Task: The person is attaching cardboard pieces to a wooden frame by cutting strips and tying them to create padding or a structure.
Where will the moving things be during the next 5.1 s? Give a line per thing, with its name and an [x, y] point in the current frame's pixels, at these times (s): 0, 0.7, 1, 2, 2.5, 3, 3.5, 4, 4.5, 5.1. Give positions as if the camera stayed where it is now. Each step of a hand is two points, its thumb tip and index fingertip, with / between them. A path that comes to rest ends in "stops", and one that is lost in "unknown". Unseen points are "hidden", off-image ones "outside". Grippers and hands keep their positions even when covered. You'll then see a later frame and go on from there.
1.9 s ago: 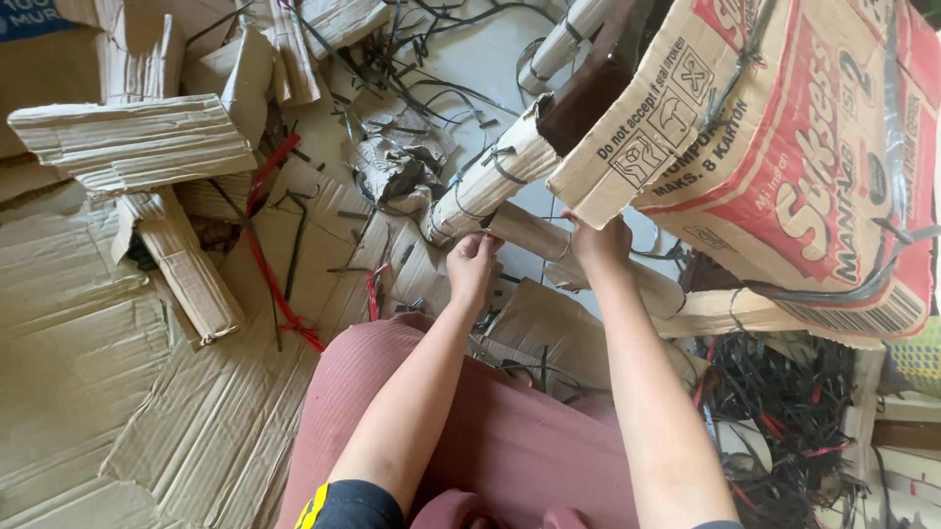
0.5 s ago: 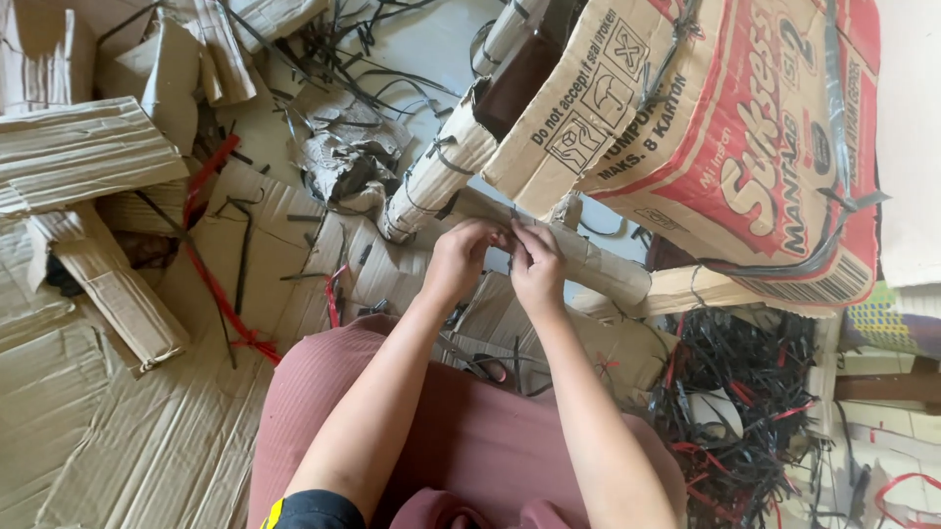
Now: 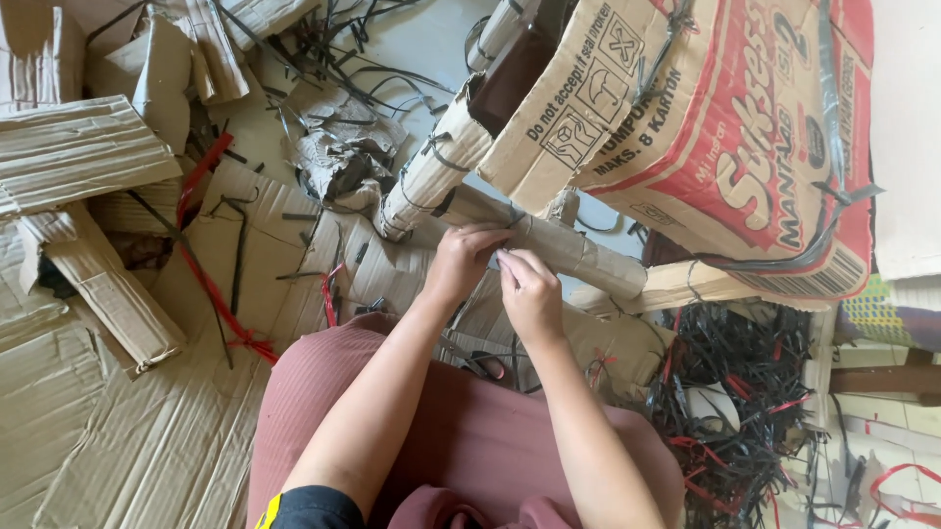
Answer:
left hand: [502, 235]/[515, 232] [493, 231]/[483, 213] [487, 257]/[474, 186] [502, 248]/[490, 247] [488, 268]/[488, 266] [502, 236]/[500, 238] [499, 232]/[493, 234] [505, 242]/[501, 239] [500, 237]/[499, 238] [511, 236]/[520, 224]
right hand: [504, 262]/[497, 251] [504, 240]/[501, 237] [510, 246]/[503, 248] [507, 228]/[510, 228] [522, 217]/[527, 226] [515, 223]/[520, 233] [515, 226]/[522, 235] [528, 218]/[529, 224] [521, 213]/[520, 206] [524, 229]/[521, 235]

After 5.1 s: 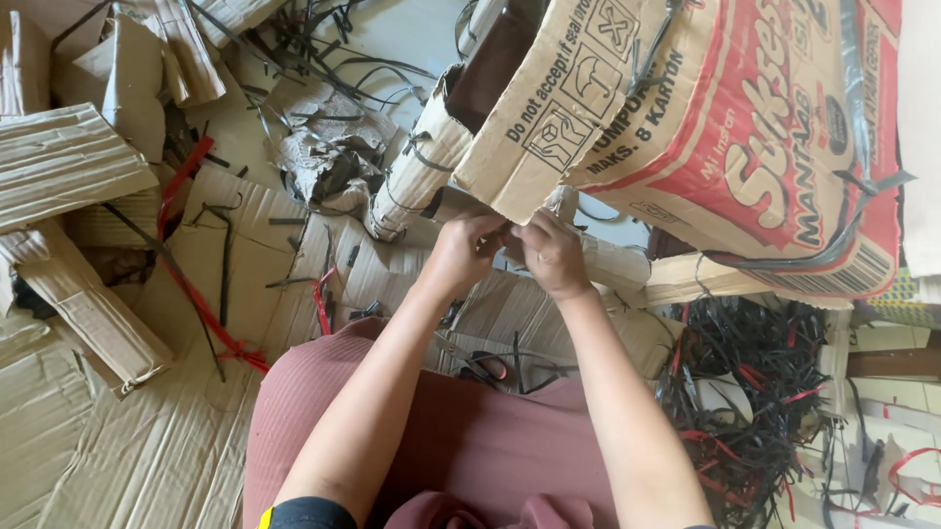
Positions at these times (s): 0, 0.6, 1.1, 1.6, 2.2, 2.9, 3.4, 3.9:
black plastic tie strip: [507, 232] [504, 226] [490, 232] [485, 230] [484, 236] [492, 223] stops
left hand: [504, 236]/[514, 223] [490, 219]/[495, 213] [478, 222]/[487, 215] [468, 231]/[473, 219] [478, 250]/[473, 257] [481, 226]/[486, 223] stops
right hand: [519, 227]/[517, 234] [514, 230]/[513, 229] [498, 243]/[504, 241] [491, 236]/[484, 226] [496, 211]/[501, 202] [509, 224]/[498, 224] [489, 231]/[492, 224] [499, 224]/[501, 222]

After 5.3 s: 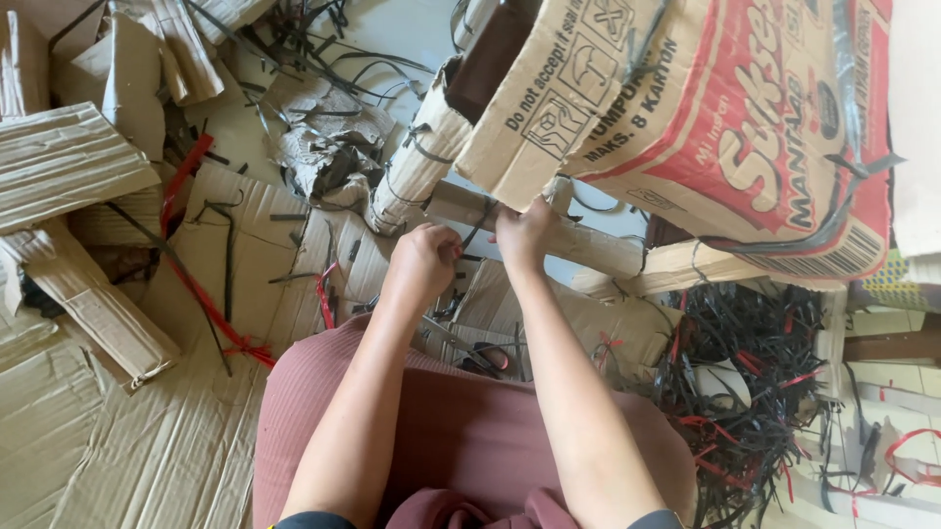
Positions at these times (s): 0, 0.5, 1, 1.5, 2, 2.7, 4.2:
black-handled scissors: [479, 356] [479, 356] [470, 352] [550, 338] [528, 277] [525, 275] [515, 376]
black plastic tie strip: [479, 223] [488, 219] [487, 219] [485, 218] [484, 219] [483, 219] [489, 204]
left hand: [450, 247]/[458, 244] [482, 226]/[484, 247] [490, 227]/[490, 233] [473, 238]/[478, 244] [471, 240]/[476, 250] [471, 238]/[477, 251] [541, 298]/[544, 285]
right hand: [510, 208]/[500, 203] [500, 238]/[494, 238] [483, 374]/[488, 362] [560, 361]/[556, 363] [547, 288]/[531, 306] [550, 297]/[522, 314] [555, 392]/[542, 382]

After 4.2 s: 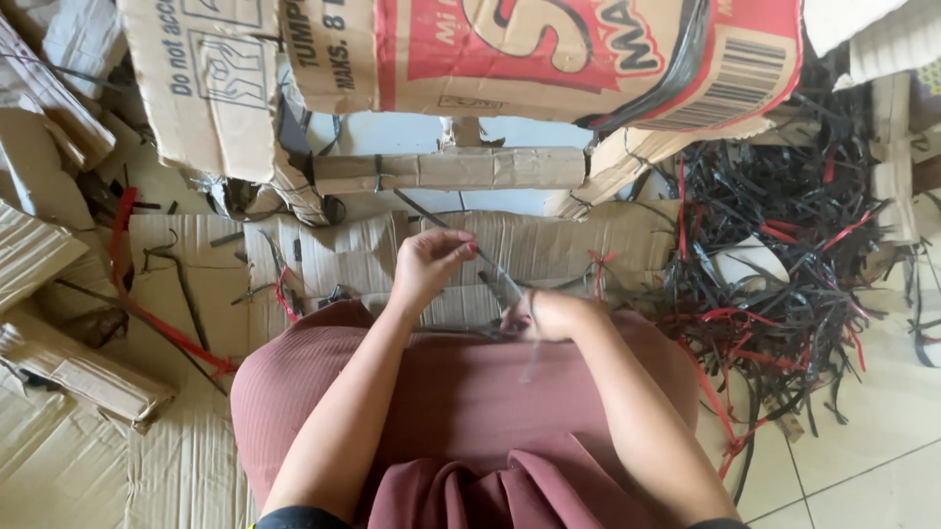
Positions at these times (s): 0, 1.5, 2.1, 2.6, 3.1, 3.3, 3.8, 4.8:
black plastic tie strip: [468, 244] [543, 249] [528, 211] [520, 201] [511, 198] [522, 196] [526, 180] [523, 171]
left hand: [473, 250]/[473, 236] [426, 222]/[444, 212] [425, 192]/[442, 184] [533, 122]/[539, 109] [518, 183]/[514, 184] [526, 181]/[528, 179] [526, 184]/[552, 175] [509, 189]/[514, 146]
right hand: [521, 339]/[509, 331] [550, 282]/[548, 287] [530, 231]/[519, 220] [511, 214]/[506, 209] [512, 214]/[512, 211] [521, 204]/[520, 202] [531, 189]/[526, 193] [524, 177]/[522, 170]

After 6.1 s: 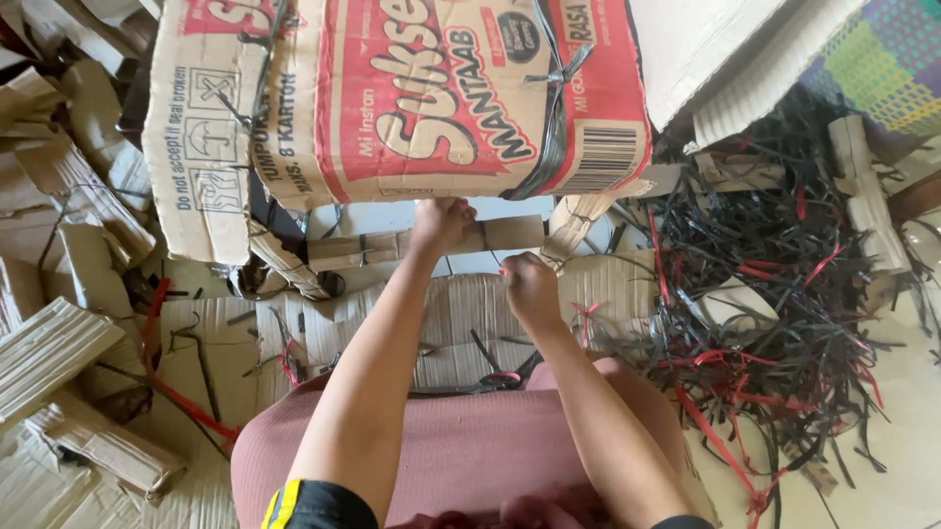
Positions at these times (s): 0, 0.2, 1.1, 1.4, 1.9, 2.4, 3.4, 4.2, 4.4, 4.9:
black-handled scissors: [493, 382] [493, 382] [493, 382] [493, 382] [493, 382] [493, 382] [493, 382] [490, 391] [507, 377] [551, 314]
black plastic tie strip: [488, 247] [488, 242] [482, 228] [491, 228] [485, 230] [487, 232] [487, 241] stops
left hand: [461, 206]/[470, 206] [484, 224]/[491, 226] [485, 233]/[488, 211] [488, 238]/[482, 213] [481, 238]/[482, 209] [482, 238]/[483, 234] [490, 253]/[490, 256] [473, 257]/[469, 255] [471, 258]/[465, 244] [468, 268]/[474, 260]
right hand: [511, 267]/[502, 274] [501, 258]/[502, 257] [483, 241]/[489, 243] [499, 228]/[507, 228] [487, 233]/[485, 232] [493, 250]/[485, 238] [490, 273]/[486, 268] [506, 393]/[502, 390] [522, 372]/[519, 369] [559, 338]/[569, 341]

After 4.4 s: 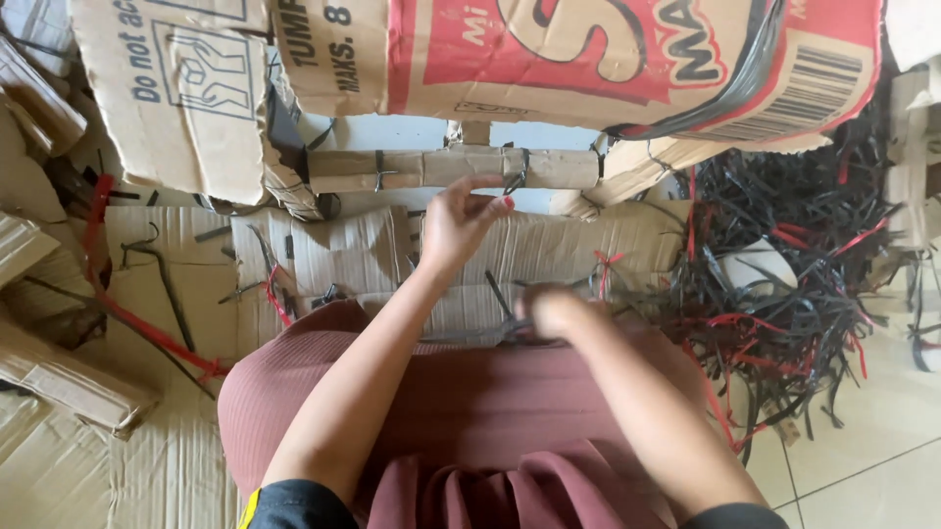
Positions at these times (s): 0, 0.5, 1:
black-handled scissors: [518, 329] [593, 277] [552, 242]
left hand: [508, 201]/[500, 181] [501, 212]/[508, 202] [490, 212]/[501, 206]
right hand: [533, 324]/[528, 319] [595, 304]/[599, 304] [589, 245]/[558, 278]

